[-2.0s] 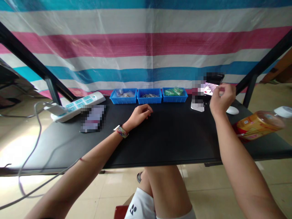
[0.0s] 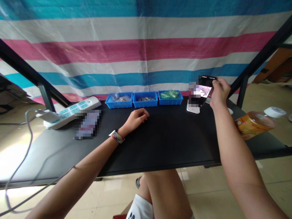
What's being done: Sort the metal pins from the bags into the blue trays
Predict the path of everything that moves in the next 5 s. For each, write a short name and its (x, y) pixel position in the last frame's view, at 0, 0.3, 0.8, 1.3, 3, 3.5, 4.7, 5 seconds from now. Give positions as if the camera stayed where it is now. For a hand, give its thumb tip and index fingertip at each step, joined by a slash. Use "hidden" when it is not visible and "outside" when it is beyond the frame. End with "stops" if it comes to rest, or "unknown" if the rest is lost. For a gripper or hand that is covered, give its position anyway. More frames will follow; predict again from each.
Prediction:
blue plastic tray: (120, 100) (120, 100) (120, 100) (120, 100) (119, 100) (121, 103) (157, 119) (155, 119)
bunch of small clear bags: (120, 98) (120, 98) (120, 98) (120, 98) (121, 97) (123, 101) (146, 125) (154, 133)
left hand: (148, 116)/(148, 117) (148, 116)/(148, 117) (147, 117)/(148, 118) (148, 117)/(148, 118) (127, 108)/(128, 102) (123, 109)/(125, 106) (158, 106)/(165, 110) (148, 105)/(157, 104)
right hand: (213, 82)/(214, 79) (214, 82)/(214, 78) (213, 88)/(209, 83) (211, 89)/(212, 85) (206, 91)/(221, 78) (178, 102)/(181, 90) (161, 114)/(161, 106) (151, 115)/(148, 108)

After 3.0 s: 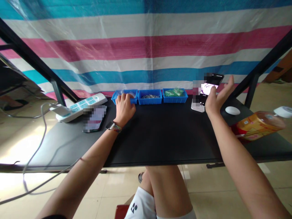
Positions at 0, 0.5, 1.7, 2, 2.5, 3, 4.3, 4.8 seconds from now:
blue plastic tray: (125, 96) (126, 99) (161, 115) (159, 114) (161, 110) (160, 103) (124, 96) (125, 96)
bunch of small clear bags: (126, 94) (129, 97) (150, 121) (158, 129) (156, 127) stops
left hand: (132, 104)/(134, 99) (128, 105)/(130, 103) (163, 103)/(169, 108) (152, 102)/(162, 102) (144, 109)/(146, 112) (147, 105)/(148, 104) (125, 98)/(119, 96) (126, 101)/(113, 95)
right hand: (212, 90)/(228, 75) (183, 100)/(186, 87) (165, 111)/(165, 103) (155, 111)/(152, 105) (159, 112)/(153, 102) (167, 93)/(159, 98) (155, 102)/(154, 98) (154, 100)/(154, 100)

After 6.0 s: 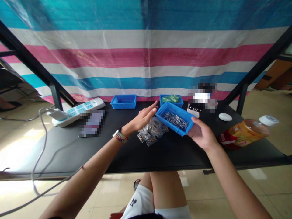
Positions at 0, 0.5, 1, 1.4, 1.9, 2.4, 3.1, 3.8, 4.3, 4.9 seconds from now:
blue plastic tray: (175, 118) (177, 119) (168, 119) (166, 117) (171, 108) (155, 99) (147, 103) stops
bunch of metal pins: (175, 120) (175, 122) (166, 123) (165, 132) stops
left hand: (158, 111)/(160, 103) (162, 136)/(161, 128) (161, 134)/(160, 132) (163, 139)/(161, 134) (163, 142)/(162, 130) (162, 142)/(166, 130) (161, 138)/(165, 137) (163, 144)/(167, 138) stops
right hand: (190, 117)/(184, 115) (184, 125)/(185, 115) (176, 128)/(173, 118) (177, 126)/(169, 117) (181, 118)/(177, 108) (163, 86)/(164, 91) (146, 105)/(145, 102) (139, 107)/(134, 101) (134, 109)/(129, 104) (137, 107)/(130, 97)

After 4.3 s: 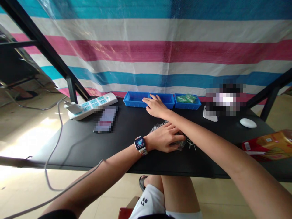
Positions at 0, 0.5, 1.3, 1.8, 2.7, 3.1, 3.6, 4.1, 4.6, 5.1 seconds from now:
blue plastic tray: (188, 102) (188, 102) (188, 101) (188, 102) (189, 95) (193, 102) (211, 120) (202, 113) (209, 108) (196, 99)
bunch of small green bags: (187, 99) (187, 99) (185, 98) (187, 100) (190, 93) (191, 100) (209, 119) (196, 132) (198, 135) (198, 135)
left hand: (178, 146)/(184, 140) (179, 146)/(183, 140) (180, 140)/(188, 141) (185, 148)/(183, 140) (184, 153)/(185, 142) (183, 144)/(184, 140) (180, 140)/(182, 138) (183, 147)/(191, 136) (184, 152)/(192, 140) (184, 152)/(191, 140)
right hand: (148, 107)/(142, 100) (152, 104)/(145, 94) (188, 97)/(186, 94) (190, 98)/(188, 98) (194, 90)/(190, 89) (198, 98)/(198, 96) (213, 114)/(212, 110) (203, 116)/(201, 105) (209, 115)/(205, 102) (199, 93)/(194, 89)

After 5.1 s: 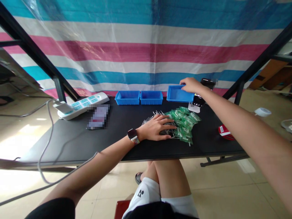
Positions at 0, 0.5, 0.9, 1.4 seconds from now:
blue plastic tray: (181, 94) (174, 98) stops
left hand: (171, 138)/(177, 128) (171, 138)/(177, 129) (171, 138)/(177, 129) (168, 125)/(172, 121)
right hand: (183, 89)/(179, 86) (174, 96)/(173, 93) (173, 95)/(172, 92) (172, 95)/(171, 92)

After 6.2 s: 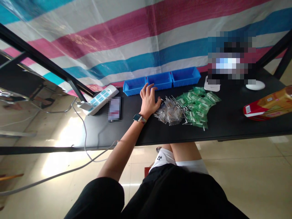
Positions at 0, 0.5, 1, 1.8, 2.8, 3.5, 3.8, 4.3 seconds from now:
bunch of small clear bags: (167, 113) (167, 113) (167, 113) (168, 110) (161, 110) (170, 106) (170, 106) (171, 108)
bunch of metal pins: (179, 108) (179, 108) (179, 108) (179, 117) (172, 117) (167, 114) stops
bunch of small green bags: (198, 106) (198, 106) (198, 106) (181, 100) (175, 101) (176, 106) stops
left hand: (158, 99)/(158, 89) (158, 99)/(158, 90) (167, 107)/(167, 94) (172, 113)/(175, 106) (165, 97)/(165, 94) (180, 102)/(179, 93) (183, 103)/(180, 90) (176, 115)/(173, 97)

